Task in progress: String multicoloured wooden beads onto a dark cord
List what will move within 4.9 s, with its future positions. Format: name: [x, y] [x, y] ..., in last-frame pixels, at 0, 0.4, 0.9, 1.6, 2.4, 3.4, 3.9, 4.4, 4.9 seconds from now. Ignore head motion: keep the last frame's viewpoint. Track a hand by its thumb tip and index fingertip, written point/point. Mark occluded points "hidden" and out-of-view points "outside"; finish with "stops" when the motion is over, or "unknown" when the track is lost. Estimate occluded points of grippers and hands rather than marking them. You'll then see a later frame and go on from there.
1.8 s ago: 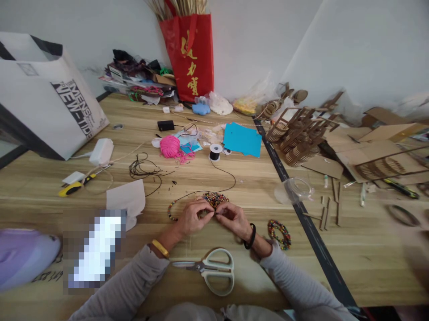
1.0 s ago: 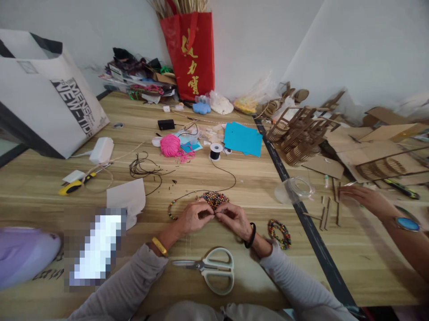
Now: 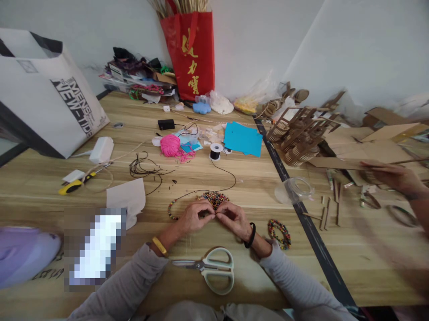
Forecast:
dark cord strung with multicoloured beads: [176, 217] [175, 217] [189, 215] [186, 216] [206, 213] [207, 230] [208, 231] [206, 233] [206, 234]
left hand: [215, 216]/[214, 217] [216, 216]/[215, 218] [180, 198]/[180, 199] [183, 194]/[182, 196] [211, 201]/[211, 204] [213, 210]/[219, 218] [215, 213]/[216, 218] [217, 218]/[214, 218] [217, 219]/[214, 220]
right hand: [217, 215]/[217, 216] [217, 215]/[217, 219] [216, 216]/[216, 220] [216, 218]/[214, 218] [210, 208]/[210, 205] [221, 206]/[222, 208] [218, 214]/[218, 215] [215, 219]/[216, 219] [216, 215]/[217, 216]

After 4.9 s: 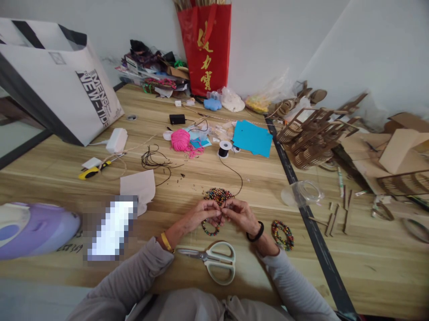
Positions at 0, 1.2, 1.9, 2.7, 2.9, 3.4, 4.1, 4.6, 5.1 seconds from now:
dark cord strung with multicoloured beads: [211, 227] [211, 225] [213, 224] [211, 222] [212, 219] [212, 217] stops
left hand: [223, 214]/[220, 214] [221, 209]/[219, 212] [221, 208]/[217, 211] [222, 212]/[219, 214] [220, 209]/[217, 213] [218, 208]/[215, 212] [222, 211]/[218, 215] [219, 207]/[215, 212] [220, 205]/[217, 210]

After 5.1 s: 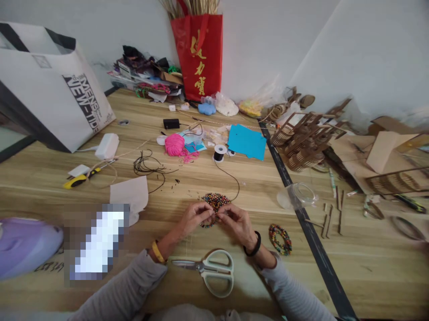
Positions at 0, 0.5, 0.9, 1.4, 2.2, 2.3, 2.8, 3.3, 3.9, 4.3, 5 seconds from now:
dark cord strung with multicoloured beads: [208, 222] [210, 223] [211, 223] [214, 228] [215, 230] [215, 231] [213, 234] [211, 236] [213, 230] [212, 222] [214, 229]
left hand: [216, 212]/[213, 217] [218, 217]/[215, 221] [215, 211]/[218, 219] [220, 219]/[219, 223] [222, 225]/[215, 224] [222, 224]/[215, 223] [221, 226]/[214, 225] [222, 228]/[216, 227] [218, 222]/[214, 223] [215, 214]/[212, 215] [216, 214]/[212, 217]
right hand: [219, 215]/[218, 216] [220, 219]/[214, 219] [222, 218]/[219, 221] [219, 217]/[219, 220] [219, 219]/[219, 223] [219, 219]/[218, 223] [217, 220]/[217, 223] [217, 220]/[216, 224] [220, 218]/[219, 219] [213, 228]/[218, 225] [218, 223]/[212, 222]

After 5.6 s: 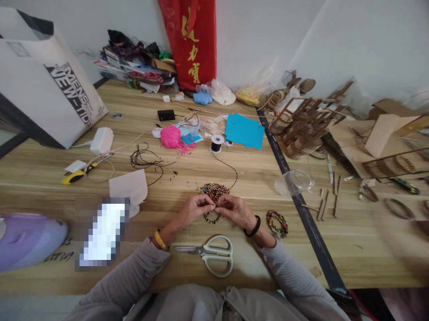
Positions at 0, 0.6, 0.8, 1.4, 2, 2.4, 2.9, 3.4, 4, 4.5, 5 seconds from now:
left hand: [217, 208]/[213, 208] [215, 207]/[213, 209] [216, 207]/[213, 209] [216, 207]/[212, 209] [216, 207]/[212, 209] [215, 206]/[212, 208] [215, 206]/[211, 207] [215, 206]/[211, 208] [213, 203]/[211, 205] [214, 202]/[210, 205] [210, 199]/[207, 200]
right hand: [213, 210]/[218, 209] [214, 210]/[218, 211] [214, 211]/[219, 212] [214, 211]/[219, 211] [214, 211]/[219, 211] [215, 210]/[217, 210] [219, 205]/[218, 200] [215, 211]/[218, 206] stops

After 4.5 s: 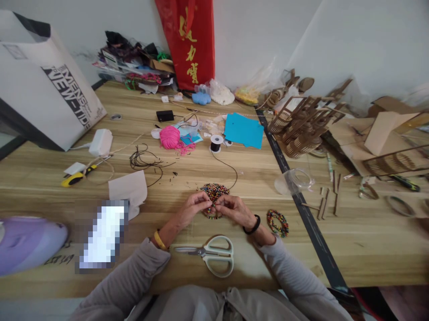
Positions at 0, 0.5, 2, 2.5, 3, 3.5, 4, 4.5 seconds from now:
dark cord strung with multicoloured beads: [212, 213] [214, 212] [210, 208] [206, 219] stops
right hand: [216, 208]/[216, 210] [217, 206]/[217, 209] [217, 208]/[215, 202] [212, 210]/[217, 209] [217, 204]/[213, 200] [216, 209]/[216, 205] [214, 209]/[214, 209] [217, 206]/[214, 200]

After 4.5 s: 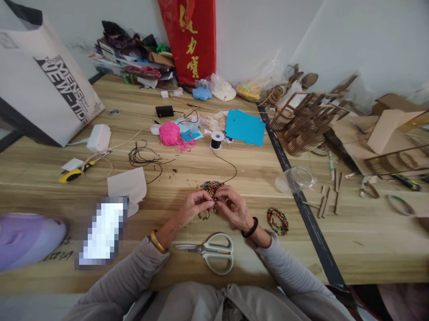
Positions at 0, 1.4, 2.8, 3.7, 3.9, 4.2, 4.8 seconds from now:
dark cord strung with multicoloured beads: [204, 214] [209, 204] [213, 211] [215, 208] [216, 210] [211, 215] [210, 212]
right hand: [217, 204]/[214, 198] [232, 200]/[236, 202] [214, 209]/[215, 209] [219, 206]/[221, 207] [221, 207]/[222, 208] [219, 207]/[221, 208] [216, 207]/[219, 209]

